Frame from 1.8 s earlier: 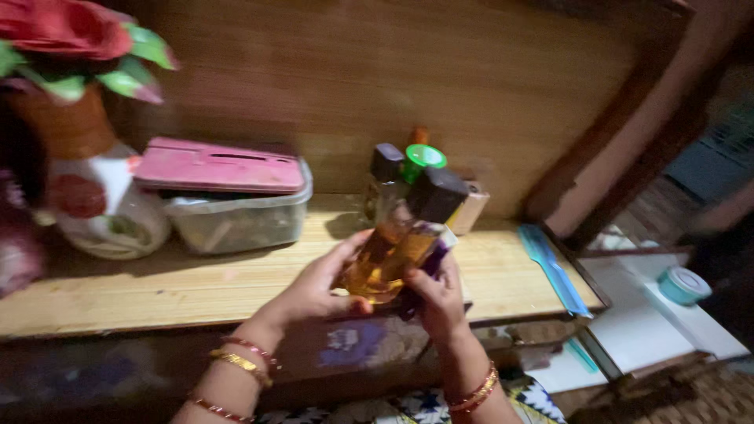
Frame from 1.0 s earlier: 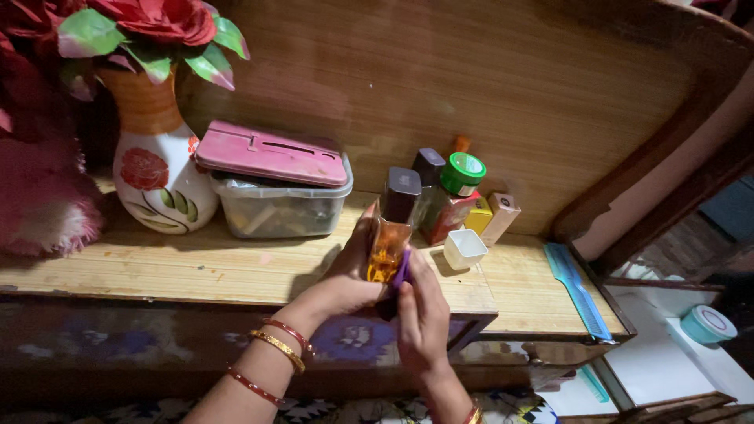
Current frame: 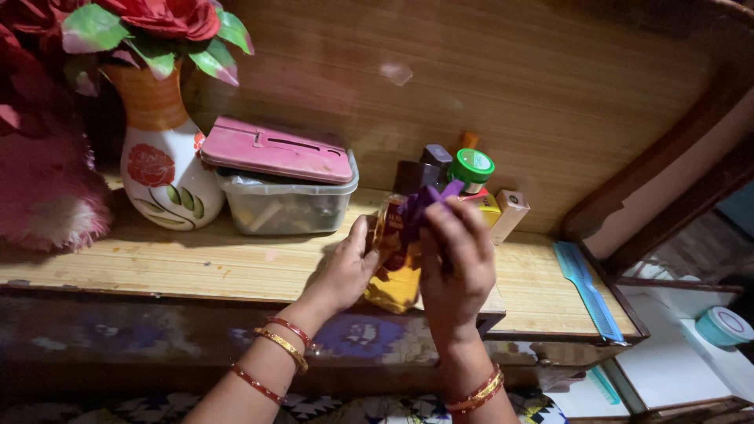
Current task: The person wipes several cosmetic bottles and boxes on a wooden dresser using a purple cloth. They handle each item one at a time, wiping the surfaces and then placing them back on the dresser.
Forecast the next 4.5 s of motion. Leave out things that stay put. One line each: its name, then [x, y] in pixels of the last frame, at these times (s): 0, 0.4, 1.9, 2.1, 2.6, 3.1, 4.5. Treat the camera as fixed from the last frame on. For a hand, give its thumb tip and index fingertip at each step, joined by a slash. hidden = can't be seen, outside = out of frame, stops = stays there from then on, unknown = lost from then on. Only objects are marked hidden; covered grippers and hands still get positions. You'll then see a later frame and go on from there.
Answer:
amber oil bottle with black cap: [397, 236] [386, 226] [395, 235] [394, 240] [399, 232] [402, 223] [545, 216]
purple cloth: [424, 210] [388, 284] [393, 270] [422, 218] [392, 278] [392, 276] [541, 245]
left hand: [391, 239]/[380, 225] [359, 214]/[381, 210] [369, 218]/[394, 224] [372, 221]/[391, 222] [374, 223]/[382, 220] [378, 224]/[376, 211] [407, 272]/[413, 264]
right hand: [427, 237]/[431, 218] [391, 299]/[399, 278] [394, 293]/[392, 278] [425, 245]/[428, 223] [392, 303]/[390, 285] [376, 304]/[375, 281] [528, 239]/[550, 234]

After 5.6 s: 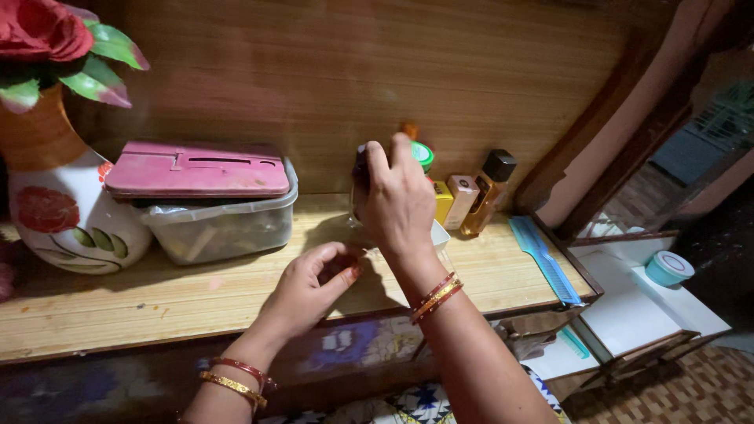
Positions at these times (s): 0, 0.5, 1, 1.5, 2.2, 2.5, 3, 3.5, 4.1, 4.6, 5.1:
clear bottle with purple cap: [359, 188] [344, 242] [326, 251] [325, 268] [343, 231] [334, 226] [337, 228] [358, 232] [345, 229] [331, 229] [324, 243]
purple cloth: [362, 171] [384, 218] [328, 209] [324, 232] [338, 260] [333, 234] [362, 255] [375, 263] [369, 260] [365, 258] [332, 263]
left hand: [353, 273]/[347, 257] [368, 276]/[353, 229] [354, 275]/[336, 230] [353, 273]/[341, 234] [332, 287]/[333, 259] [341, 284]/[344, 227] [326, 240]/[322, 208] [346, 252]/[344, 217] [343, 249]/[314, 216] [338, 256]/[342, 224] [312, 240]/[336, 228]
right hand: [360, 170]/[372, 145] [349, 218]/[370, 199] [313, 216]/[334, 185] [335, 236]/[329, 209] [367, 285]/[348, 259] [352, 261]/[338, 234] [371, 252]/[366, 229] [368, 247]/[370, 220] [356, 236]/[337, 231] [346, 247]/[360, 242] [335, 282]/[338, 267]

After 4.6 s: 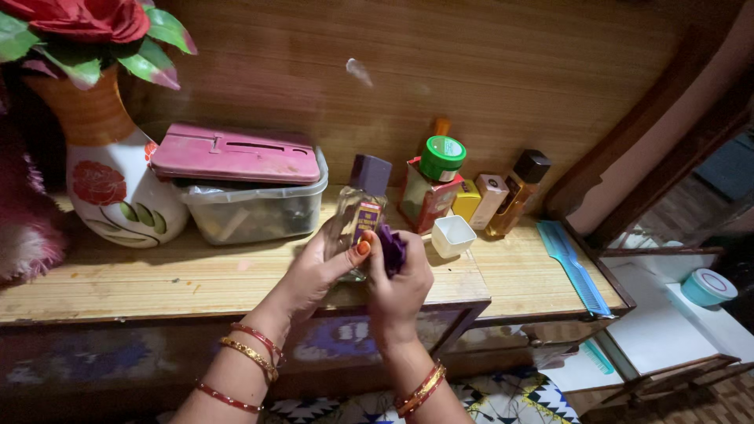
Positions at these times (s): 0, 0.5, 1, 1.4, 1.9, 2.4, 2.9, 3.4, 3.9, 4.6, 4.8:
clear bottle with purple cap: [359, 218] [352, 231] [355, 226] [357, 238] [345, 228] [352, 218] [342, 217] [356, 233] [512, 245] [534, 208] [535, 203]
purple cloth: [390, 250] [357, 252] [347, 270] [375, 202] [342, 267] [349, 227] [348, 239] [426, 270] [484, 293] [531, 229] [530, 226]
left hand: [363, 246]/[369, 215] [339, 228]/[363, 218] [332, 218]/[345, 208] [338, 229]/[345, 204] [338, 231]/[344, 210] [318, 215]/[362, 219] [327, 219]/[359, 217] [338, 230]/[373, 221] [402, 259]/[409, 249] stops
right hand: [371, 237]/[386, 234] [359, 271]/[364, 256] [360, 292]/[349, 279] [382, 233]/[377, 212] [348, 292]/[339, 280] [347, 255]/[339, 237] [351, 268]/[348, 247] [377, 243]/[368, 239] [503, 248]/[512, 237] [518, 227]/[540, 213] [515, 226]/[532, 208]

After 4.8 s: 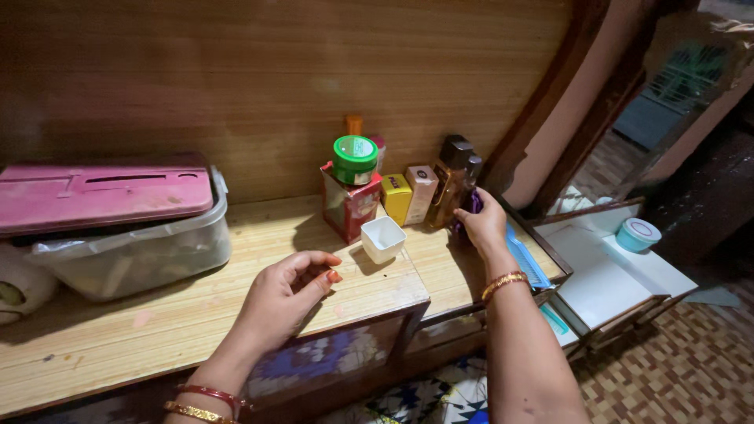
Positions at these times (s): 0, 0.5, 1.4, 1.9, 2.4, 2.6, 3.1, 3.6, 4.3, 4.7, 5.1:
small green jar: [355, 159] [355, 159] [284, 245] [278, 245] [272, 245] [268, 249] [272, 252] [274, 254] [269, 247] [281, 255] [282, 255]
purple cloth: [469, 210] [386, 159] [355, 255] [261, 243] [276, 259] [313, 289] [302, 307] [308, 249] [275, 264] [298, 255] [312, 258]
left hand: [331, 279]/[335, 266] [330, 274]/[333, 263] [280, 242]/[282, 227] [250, 240]/[269, 216] [238, 235]/[268, 221] [230, 232]/[266, 218] [237, 234]/[269, 219] [248, 237]/[279, 218] [231, 234]/[265, 216] [256, 237]/[289, 220] [254, 237]/[284, 221]
right hand: [455, 212]/[468, 191] [356, 151]/[391, 127] [368, 229]/[366, 228] [286, 275]/[270, 241] [313, 291]/[288, 259] [344, 297]/[318, 260] [330, 280]/[315, 283] [322, 261]/[313, 225] [286, 281]/[278, 249] [300, 271]/[295, 241] [314, 269]/[312, 236]

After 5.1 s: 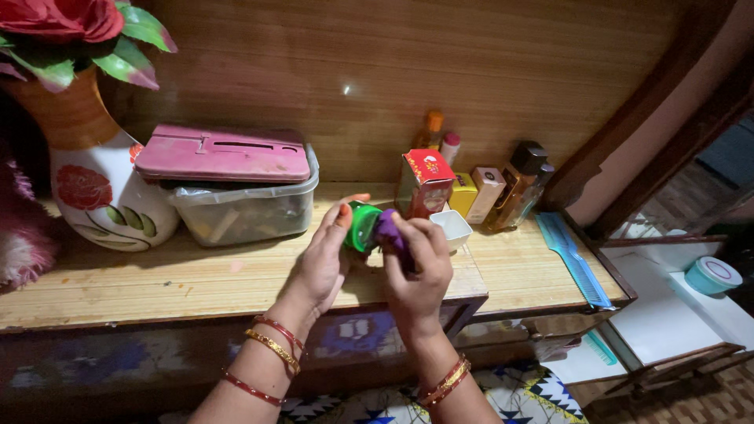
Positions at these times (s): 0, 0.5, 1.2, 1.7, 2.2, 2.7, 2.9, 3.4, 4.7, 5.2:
small green jar: [362, 227] [360, 224] [356, 223] [356, 230] [358, 227] [353, 220] [356, 223] [366, 244] [370, 245] [368, 237]
purple cloth: [390, 233] [374, 244] [388, 223] [385, 230] [370, 244] [355, 244] [359, 245] [400, 245] [400, 232] [396, 239]
left hand: [341, 208]/[365, 198] [333, 207]/[359, 198] [330, 206]/[365, 202] [333, 208]/[366, 213] [339, 209]/[368, 218] [326, 203]/[358, 214] [330, 204]/[357, 208] [359, 220]/[373, 221] [355, 214]/[378, 217] [340, 211]/[365, 213]
right hand: [388, 244]/[394, 214] [372, 261]/[378, 228] [387, 240]/[396, 219] [389, 235]/[394, 214] [378, 250]/[380, 233] [362, 266]/[357, 245] [363, 264]/[362, 248] [363, 271]/[394, 215] [400, 234]/[397, 219] [356, 259]/[390, 222]

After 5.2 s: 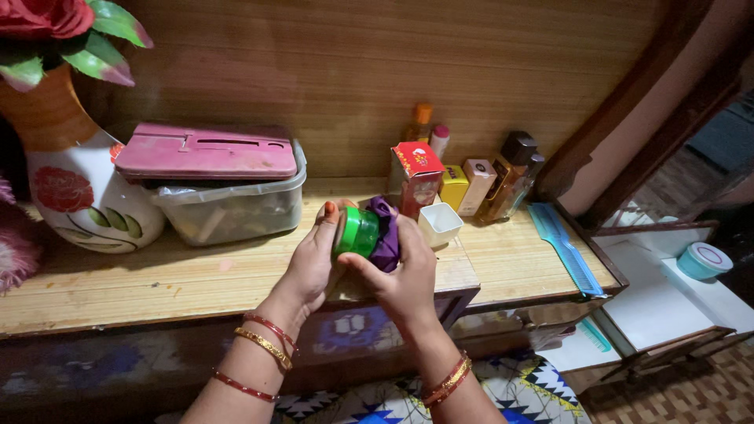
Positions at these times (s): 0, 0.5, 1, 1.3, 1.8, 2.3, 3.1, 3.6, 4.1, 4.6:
purple cloth: [384, 233] [388, 245] [391, 256] [404, 233] [402, 234] [385, 225] [357, 232] [364, 224] [380, 220] [361, 235]
left hand: [327, 207]/[354, 207] [326, 204]/[353, 204] [317, 200]/[361, 202] [335, 208]/[347, 208] [374, 250]/[375, 210] [368, 252]/[365, 195] [333, 210]/[350, 196] [347, 215]/[364, 204] [350, 215]/[368, 207] [336, 211]/[353, 201]
right hand: [344, 255]/[378, 216] [348, 253]/[381, 228] [374, 253]/[386, 237] [409, 232]/[406, 221] [400, 237]/[406, 212] [380, 234]/[388, 215] [366, 256]/[364, 229] [369, 247]/[367, 223] [378, 241]/[382, 218] [364, 258]/[364, 234]

